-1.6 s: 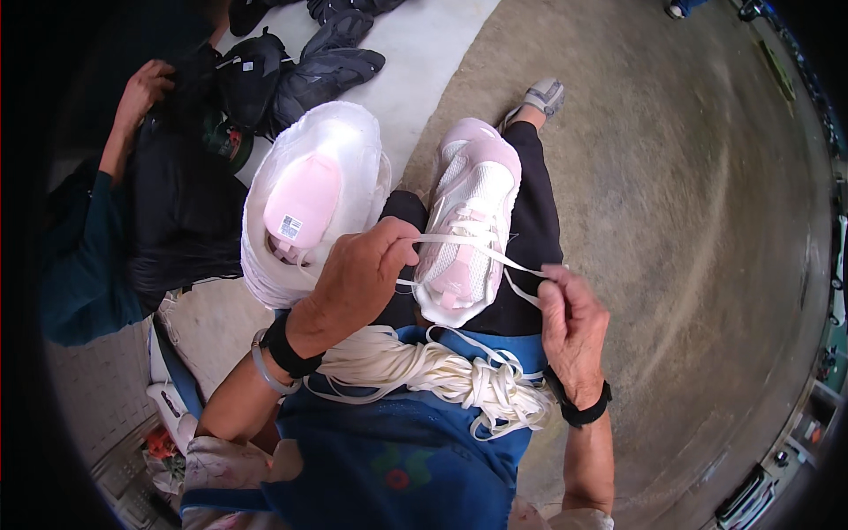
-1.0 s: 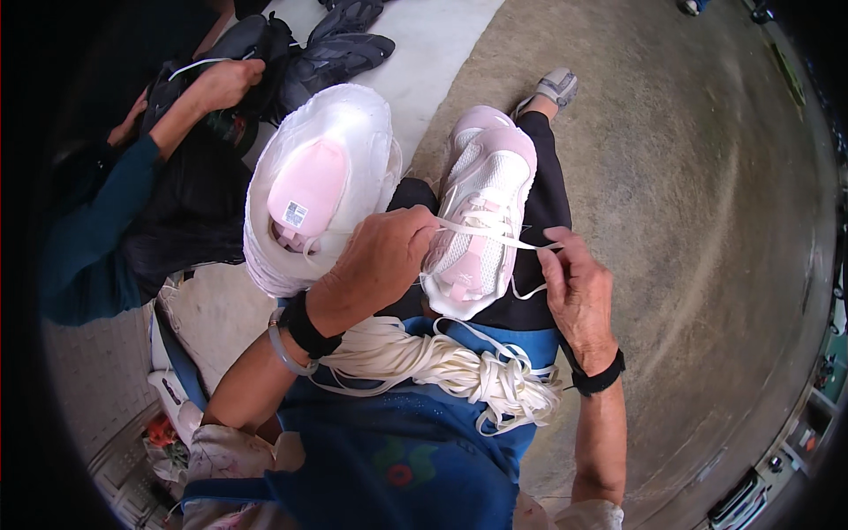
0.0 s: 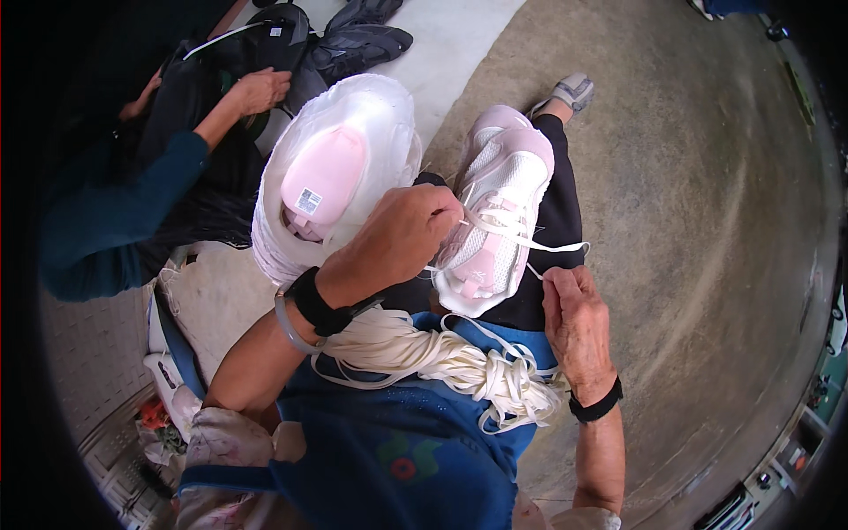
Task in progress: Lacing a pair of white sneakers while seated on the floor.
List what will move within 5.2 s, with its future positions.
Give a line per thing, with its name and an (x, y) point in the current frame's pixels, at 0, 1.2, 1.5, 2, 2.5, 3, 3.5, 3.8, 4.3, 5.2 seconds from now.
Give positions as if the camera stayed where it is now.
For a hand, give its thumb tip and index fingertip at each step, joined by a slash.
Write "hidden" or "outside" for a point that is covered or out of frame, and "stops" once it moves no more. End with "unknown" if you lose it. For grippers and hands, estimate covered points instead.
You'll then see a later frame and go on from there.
white shoelace: (501, 231) (502, 228) (500, 230) (500, 229) (507, 227) (519, 221) (502, 220) (496, 214) (487, 207) (512, 237)
left hand: (457, 214)/(455, 216) (455, 217)/(454, 212) (454, 216)/(454, 209) (454, 240)/(462, 206) (456, 231)/(473, 214) (470, 235)/(485, 222) (457, 234)/(454, 208) (453, 229)/(458, 211) (452, 225)/(452, 210) (448, 311)/(458, 302)
right hand: (547, 287)/(548, 279) (543, 250)/(543, 252) (539, 248)/(540, 246) (515, 267)/(536, 246) (532, 257)/(536, 247) (521, 267)/(522, 237) (495, 286)/(494, 274) (479, 254)/(483, 242) (477, 241)/(482, 242) (469, 367)/(472, 358)

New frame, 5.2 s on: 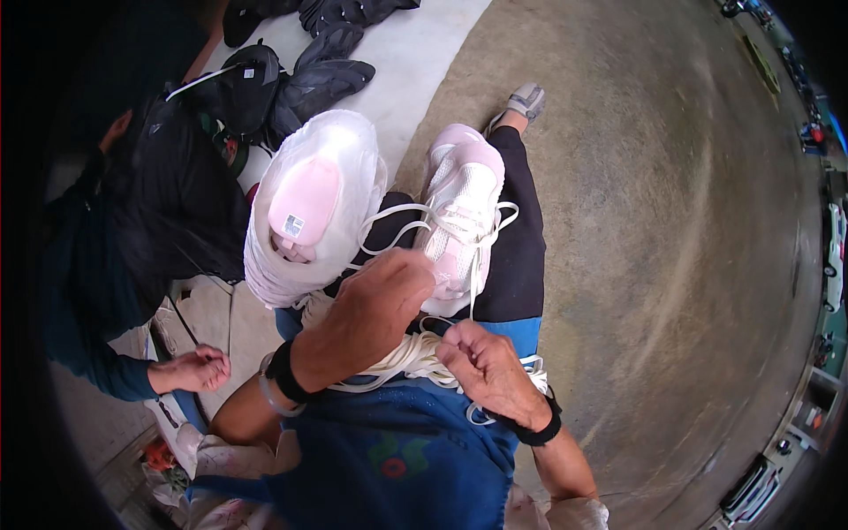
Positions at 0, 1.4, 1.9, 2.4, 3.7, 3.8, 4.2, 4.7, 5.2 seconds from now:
left hand: (420, 309)/(427, 299) (421, 256)/(421, 252) (431, 270)/(431, 261) (430, 256)/(433, 251) (445, 244)/(444, 237) (445, 244)/(445, 237) (448, 260)/(446, 246) (468, 281)/(458, 254) (440, 297)/(447, 263)
right hand: (447, 360)/(450, 353) (482, 284)/(481, 273) (476, 269)/(478, 258) (484, 266)/(485, 254) (476, 263)/(477, 250) (476, 263)/(477, 250) (473, 265)/(471, 254) (492, 273)/(485, 259) (528, 303)/(524, 298)

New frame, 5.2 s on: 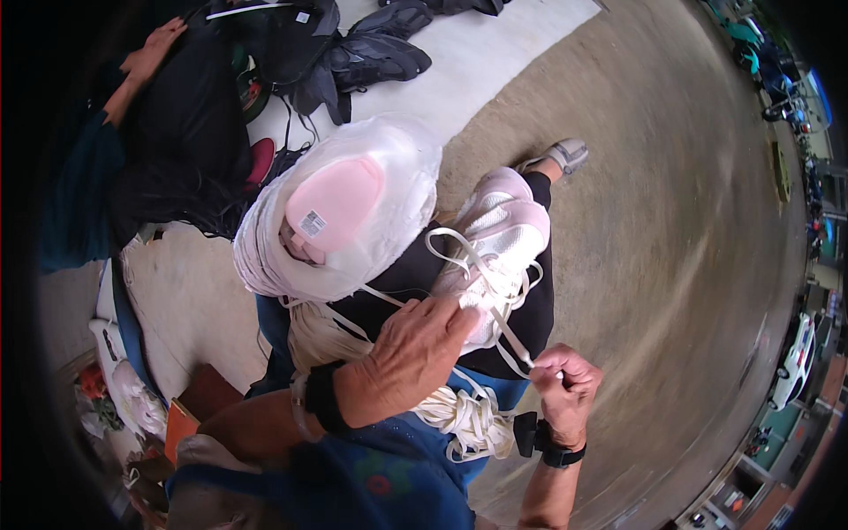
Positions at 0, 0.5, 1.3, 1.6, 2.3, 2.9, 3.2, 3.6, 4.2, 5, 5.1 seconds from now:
left hand: (453, 343)/(472, 313) (477, 357)/(496, 346) (477, 390)/(471, 392) (463, 273)/(461, 260) (463, 259)/(457, 276) (464, 270)/(450, 265) (470, 282)/(470, 261) (467, 281)/(472, 265) (462, 278)/(450, 267) stops
right hand: (534, 370)/(534, 366) (524, 384)/(521, 383) (504, 391)/(497, 386) (498, 364)/(492, 360) (499, 374)/(489, 369) (525, 370)/(518, 363) (505, 317)/(509, 298) (505, 313)/(512, 308) (506, 315)/(510, 295) (491, 326)/(508, 317) (491, 326)/(508, 317)

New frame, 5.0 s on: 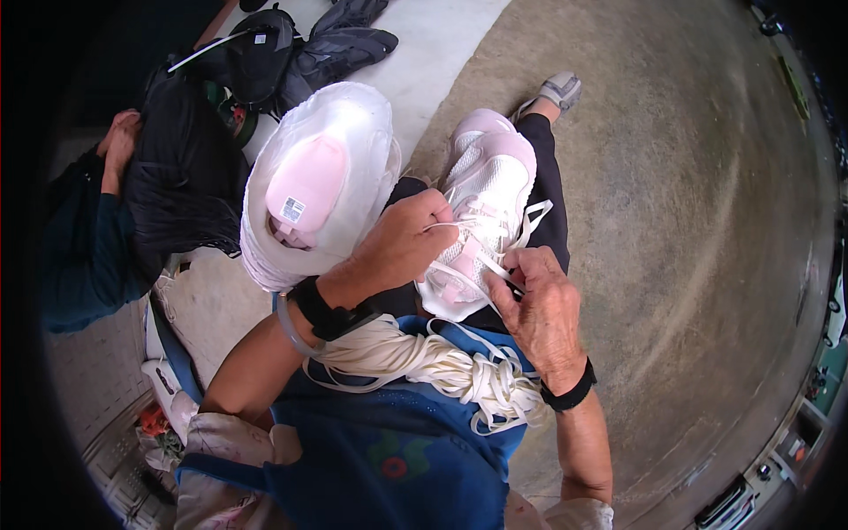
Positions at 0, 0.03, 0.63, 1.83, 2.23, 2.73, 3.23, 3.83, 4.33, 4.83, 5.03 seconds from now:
left hand: (453, 233)/(443, 228) (452, 233)/(443, 229) (448, 231)/(440, 221) (439, 228)/(438, 234) (454, 236)/(448, 226) (448, 221)/(445, 215) (443, 219)/(438, 242) (449, 214)/(443, 238) (422, 208)/(423, 222) (445, 262)/(443, 233) (427, 238)/(424, 213)
right hand: (492, 280)/(510, 266) (493, 280)/(510, 267) (493, 275)/(511, 265) (482, 273)/(492, 263) (483, 276)/(492, 265) (485, 277)/(492, 267) (481, 278)/(487, 266) (489, 286)/(508, 271) (495, 292)/(508, 274) (491, 291)/(504, 272) (488, 297)/(504, 276)

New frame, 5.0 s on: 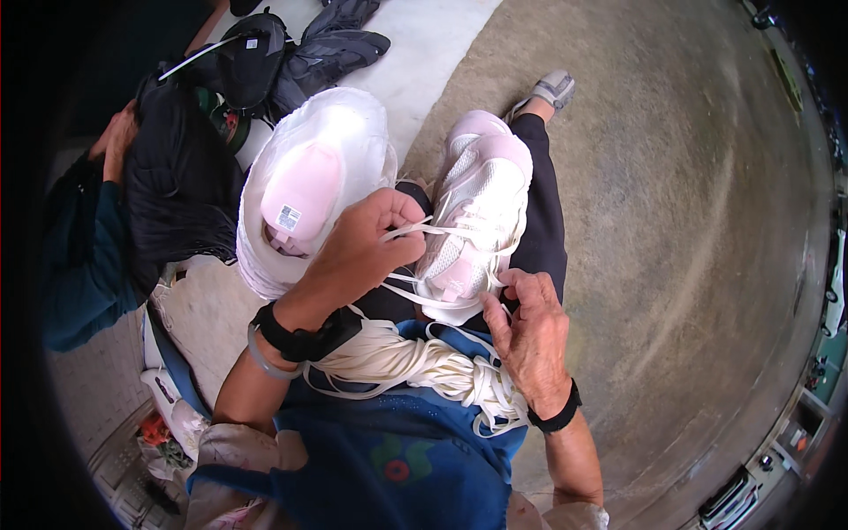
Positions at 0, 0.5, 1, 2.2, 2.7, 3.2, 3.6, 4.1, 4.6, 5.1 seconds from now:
white shoelace: (464, 236) (465, 229) (466, 232) (474, 244) (468, 232) (453, 224) (456, 238) (445, 243) (417, 271) (340, 273)
left hand: (426, 243)/(421, 218) (430, 223)/(431, 219) (433, 227)/(437, 225) (447, 214)/(440, 226) (450, 237)/(447, 231) (422, 220)/(426, 226) (419, 247)/(412, 245) (407, 248)/(409, 234) (404, 217)/(408, 231) (181, 275)/(190, 302)
right hand: (488, 300)/(503, 279) (486, 278)/(492, 268) (504, 315)/(512, 316) (508, 311)/(508, 292) (472, 285)/(484, 256) (492, 298)/(500, 274) (496, 300)/(502, 277) (447, 255)/(445, 244) (384, 315)/(388, 292) (487, 280)/(510, 261)

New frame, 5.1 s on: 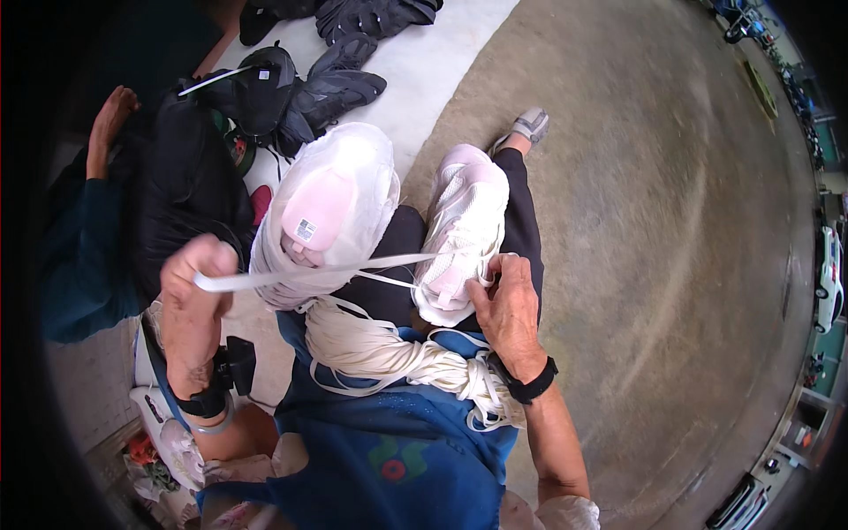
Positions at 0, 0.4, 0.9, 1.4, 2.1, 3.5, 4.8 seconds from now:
white shoelace: (358, 266) (381, 257) (460, 248) (486, 260) (489, 265) (484, 259) (503, 268)
left hand: (222, 254)/(221, 284) (155, 285)/(175, 323) (158, 286)/(183, 280) (425, 251)/(422, 245) (421, 243)/(407, 243) (462, 249)/(442, 242) (449, 246)/(436, 234)
right hand: (475, 287)/(494, 270) (484, 266)/(489, 257) (515, 284)/(516, 291) (589, 290)/(570, 315) (556, 282)/(553, 292) (488, 282)/(491, 268) (544, 333)/(550, 322)

